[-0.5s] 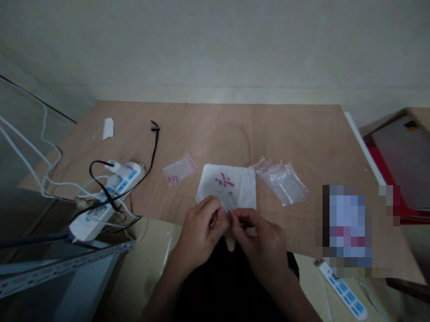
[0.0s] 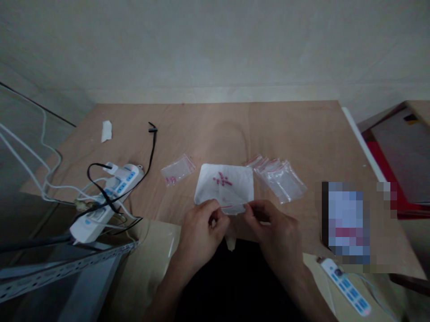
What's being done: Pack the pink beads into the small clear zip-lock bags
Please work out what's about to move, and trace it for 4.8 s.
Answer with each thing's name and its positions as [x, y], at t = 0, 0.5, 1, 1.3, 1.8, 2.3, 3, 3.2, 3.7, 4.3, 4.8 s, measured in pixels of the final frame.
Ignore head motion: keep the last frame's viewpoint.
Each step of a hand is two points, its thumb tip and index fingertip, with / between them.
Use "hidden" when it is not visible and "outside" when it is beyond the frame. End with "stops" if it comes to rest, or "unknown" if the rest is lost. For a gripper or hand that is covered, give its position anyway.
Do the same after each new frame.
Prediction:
small clear zip-lock bag: [232, 211] [233, 221] [225, 191] [245, 179] [278, 159] [279, 179] stops
small clear zip-lock bag: [177, 170] [177, 170] [177, 170] [177, 170] [177, 170] [177, 170] [184, 165] [184, 165] [183, 166] [179, 170] [204, 200]
left hand: [222, 218]/[219, 228] [220, 214]/[212, 233] [214, 177]/[222, 179] unknown
right hand: [247, 208]/[245, 213] [227, 241]/[228, 202] [228, 198]/[223, 192] unknown

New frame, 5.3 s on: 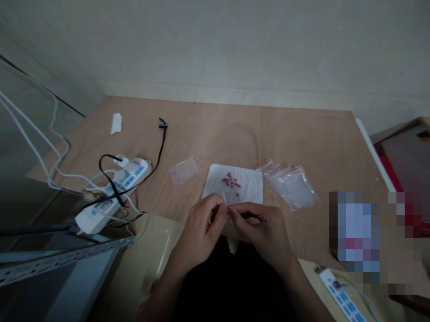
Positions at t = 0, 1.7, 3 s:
small clear zip-lock bag: [228, 217] [247, 190] [300, 184]
right hand: [232, 209]/[224, 213] [237, 170]/[252, 176] [289, 197]/[309, 168]

